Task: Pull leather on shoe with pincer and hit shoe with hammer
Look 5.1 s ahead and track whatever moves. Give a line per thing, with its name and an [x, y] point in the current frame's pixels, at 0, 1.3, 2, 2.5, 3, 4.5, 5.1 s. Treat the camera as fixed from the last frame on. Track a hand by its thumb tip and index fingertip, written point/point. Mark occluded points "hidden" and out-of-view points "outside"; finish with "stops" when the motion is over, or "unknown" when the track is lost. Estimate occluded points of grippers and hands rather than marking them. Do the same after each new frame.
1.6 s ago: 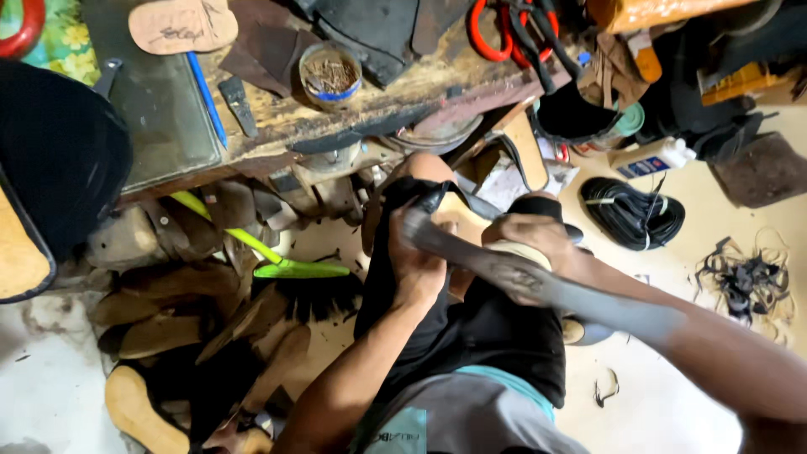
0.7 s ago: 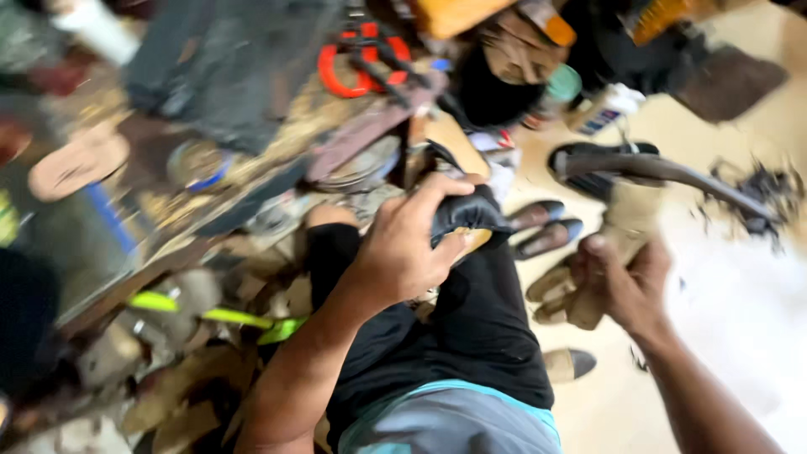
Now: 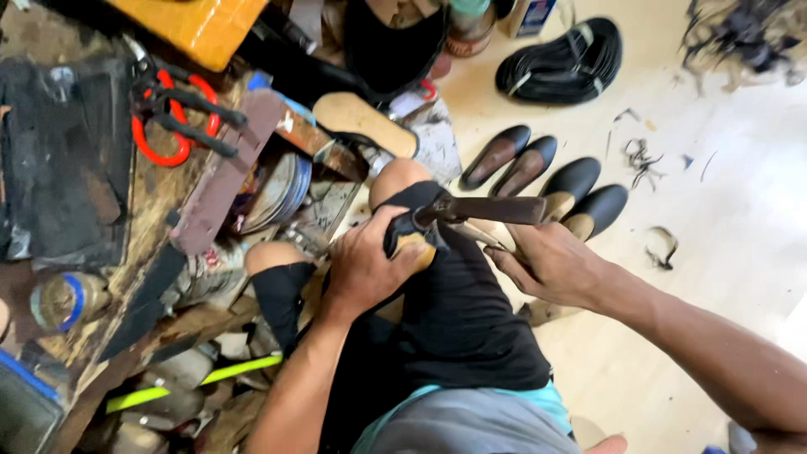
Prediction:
black leather shoe on wooden last: [406, 250] [346, 275] [284, 350] [276, 377] [309, 373] [312, 368] [301, 369]
wooden-handled cobbler's hammer: [494, 227] [491, 358] [440, 368] [460, 306] [330, 245] [416, 266] [456, 372]
left hand: [422, 239]/[407, 207] [361, 243]/[348, 205] [223, 358]/[201, 301] [244, 357]/[231, 314] [291, 344]/[285, 311] [296, 358]/[276, 305] [240, 424]/[214, 340]
right hand: [489, 245]/[505, 244] [500, 365]/[519, 365] [385, 405]/[362, 334] [474, 338]/[474, 312] [354, 264]/[314, 205] [433, 312]/[419, 280] [404, 428]/[370, 339]

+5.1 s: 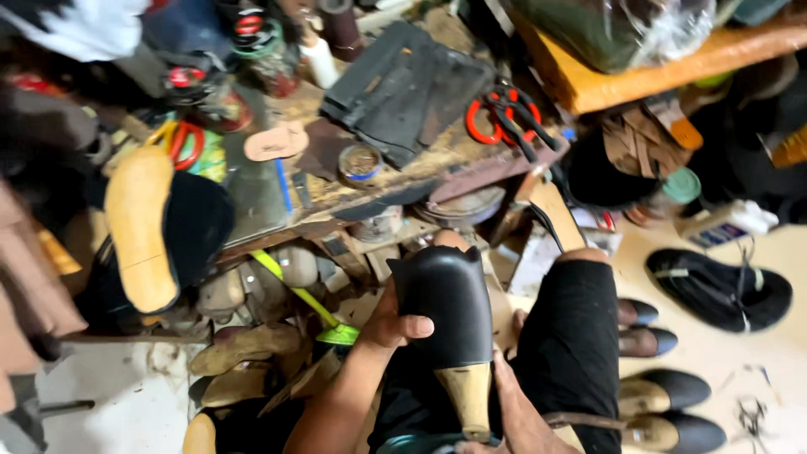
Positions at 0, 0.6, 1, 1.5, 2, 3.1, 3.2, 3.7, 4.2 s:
black leather shoe on wooden last: [451, 330] [455, 312] [437, 279] [466, 284] [520, 266] [525, 274] [527, 274] [527, 275] [505, 261]
left hand: [428, 324]/[437, 259] [445, 295]/[433, 246] [444, 295]/[417, 240] [471, 296]/[463, 229] [539, 272]/[543, 230] [545, 259]/[530, 242] [546, 259]/[533, 240] [546, 249]/[551, 232] [539, 264]/[535, 229]
right hand: [467, 451]/[493, 357] [484, 355]/[466, 343] [497, 316]/[491, 304] [482, 277]/[504, 225] [529, 259]/[545, 222] [552, 248]/[563, 257] [554, 248]/[564, 257] [557, 258]/[562, 260] [536, 199]/[537, 173]

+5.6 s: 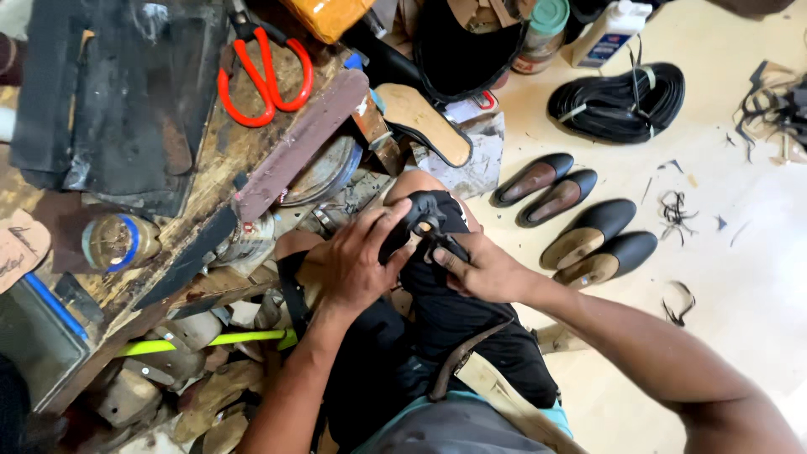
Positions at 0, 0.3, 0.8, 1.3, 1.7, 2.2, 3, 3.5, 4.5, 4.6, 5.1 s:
black leather shoe on wooden last: [385, 246] [380, 245] [375, 257] [376, 247] [387, 235] [394, 237] [405, 237] [412, 239] [407, 257] [410, 259] [414, 250]
black-handled pincers: [444, 245] [461, 241] [433, 246] [442, 230] [445, 228] [454, 225] [461, 229] [468, 233] [467, 245] [469, 245] [474, 240]
left hand: [418, 246]/[411, 202] [410, 252]/[391, 189] [386, 250]/[382, 208] [389, 233]/[378, 209] [400, 224]/[388, 202] [407, 225]/[399, 202] [425, 219]/[420, 204] [431, 223]/[425, 205] [428, 237]/[423, 212] [430, 237]/[424, 213] [439, 236]/[429, 211]
right hand: [435, 253]/[456, 288] [458, 267]/[469, 275] [443, 251]/[438, 213] [452, 234]/[446, 210] [463, 225]/[451, 204] [472, 231]/[464, 208] [477, 227]/[466, 202] [484, 237]/[471, 207] [489, 250]/[476, 231] [490, 249]/[474, 224] [497, 250]/[480, 232]

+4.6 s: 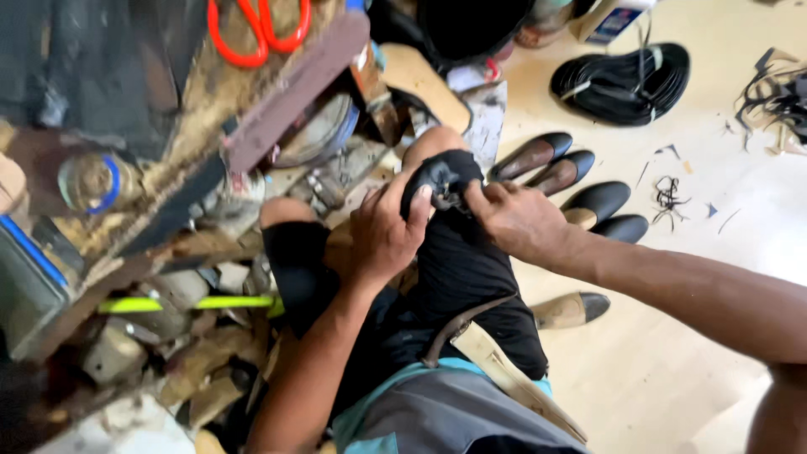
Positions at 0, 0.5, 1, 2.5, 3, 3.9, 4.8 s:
black leather shoe on wooden last: [403, 212] [408, 204] [409, 211] [385, 209] [389, 212] [405, 206] [388, 211]
wooden-handled cobbler's hammer: [492, 361] [492, 361] [492, 361] [486, 346] [532, 165] [481, 209] [502, 203]
black-handled pincers: [464, 202] [469, 197] [479, 204] [260, 10] stops
left hand: [425, 189]/[420, 166] [434, 188]/[425, 165] [431, 192]/[432, 163] [430, 183]/[419, 166] [432, 193]/[417, 169] [426, 197]/[407, 158] [407, 207]/[404, 149]
right hand: [484, 208]/[470, 183] [491, 210]/[475, 192] [479, 204]/[481, 201] [488, 365]/[500, 349] [501, 210]/[515, 159] [492, 224]/[480, 190] [480, 218]/[489, 202]

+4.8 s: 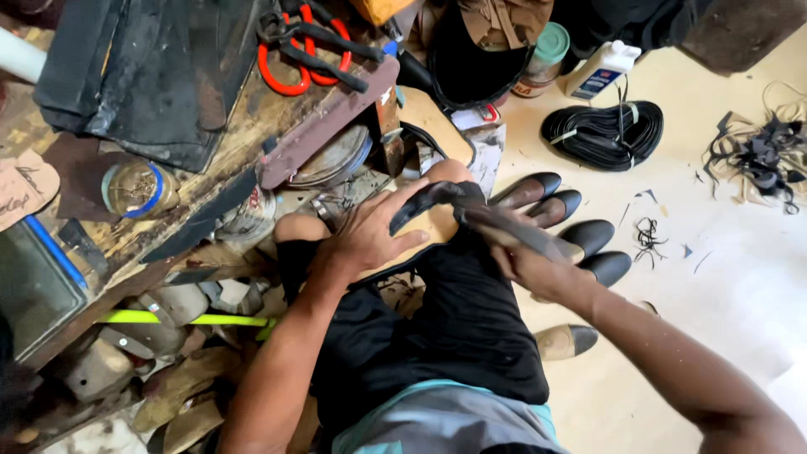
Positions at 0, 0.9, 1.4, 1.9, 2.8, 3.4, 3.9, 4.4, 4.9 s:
black leather shoe on wooden last: [406, 236] [387, 244] [387, 228] [401, 234] [403, 231] [395, 239] [396, 237] [403, 250] [392, 252]
wooden-handled cobbler's hammer: [511, 233] [495, 378] [495, 378] [495, 378] [495, 378] [495, 378] [489, 371] [563, 262] [482, 237]
black-handled pincers: [313, 45] [292, 38] [439, 184] [448, 243] [456, 238] [299, 44] [317, 56] stops
left hand: [425, 232]/[423, 179] [418, 250]/[417, 206] [417, 234]/[395, 190] [403, 226]/[403, 191] [429, 217]/[416, 197] [429, 229]/[414, 204] [420, 249]/[406, 190] [430, 247]/[411, 212] [426, 242]/[403, 211]
right hand: [490, 247]/[498, 232] [308, 70]/[295, 37] [436, 215]/[447, 211] [474, 266]/[465, 243] [469, 251]/[474, 247] [333, 78]/[320, 54] [496, 394]/[512, 370] [505, 288]/[499, 263] [479, 249]/[483, 248]

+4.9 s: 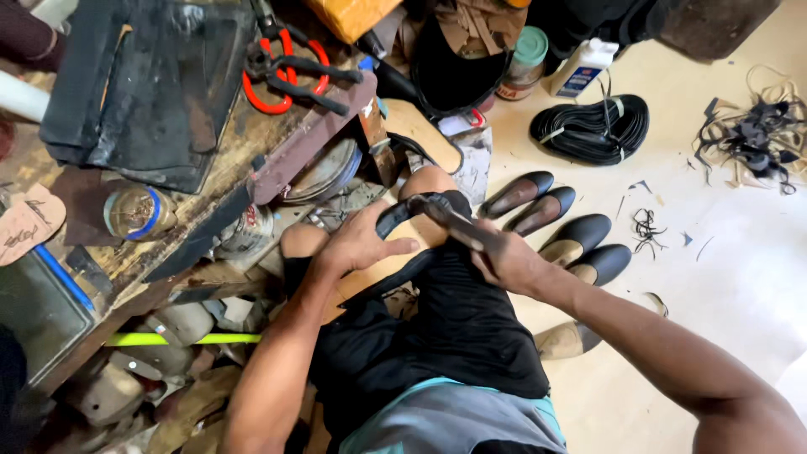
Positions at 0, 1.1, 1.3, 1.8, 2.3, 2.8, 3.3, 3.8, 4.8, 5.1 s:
black leather shoe on wooden last: [385, 252] [402, 244] [397, 243] [406, 246] [383, 264] [351, 294] [333, 304] [306, 285] [342, 276] [345, 277]
wooden-handled cobbler's hammer: [469, 230] [515, 211] [465, 224] [497, 299] [496, 356] stops
left hand: [416, 240]/[393, 212] [426, 241]/[399, 211] [427, 242]/[400, 208] [425, 254]/[404, 212] [393, 259]/[351, 227] [324, 282]/[295, 241] [317, 286]/[291, 257] [278, 278]/[244, 273] [275, 269]/[272, 270] [278, 265]/[273, 267]
right hand: [466, 242]/[471, 240] [488, 244]/[486, 218] [483, 253]/[484, 233] [506, 330]/[510, 327] [406, 293]/[416, 220] [370, 308]/[377, 259] [334, 292]/[327, 256] [282, 263]/[282, 252] [299, 260]/[302, 249] [298, 262]/[299, 250]

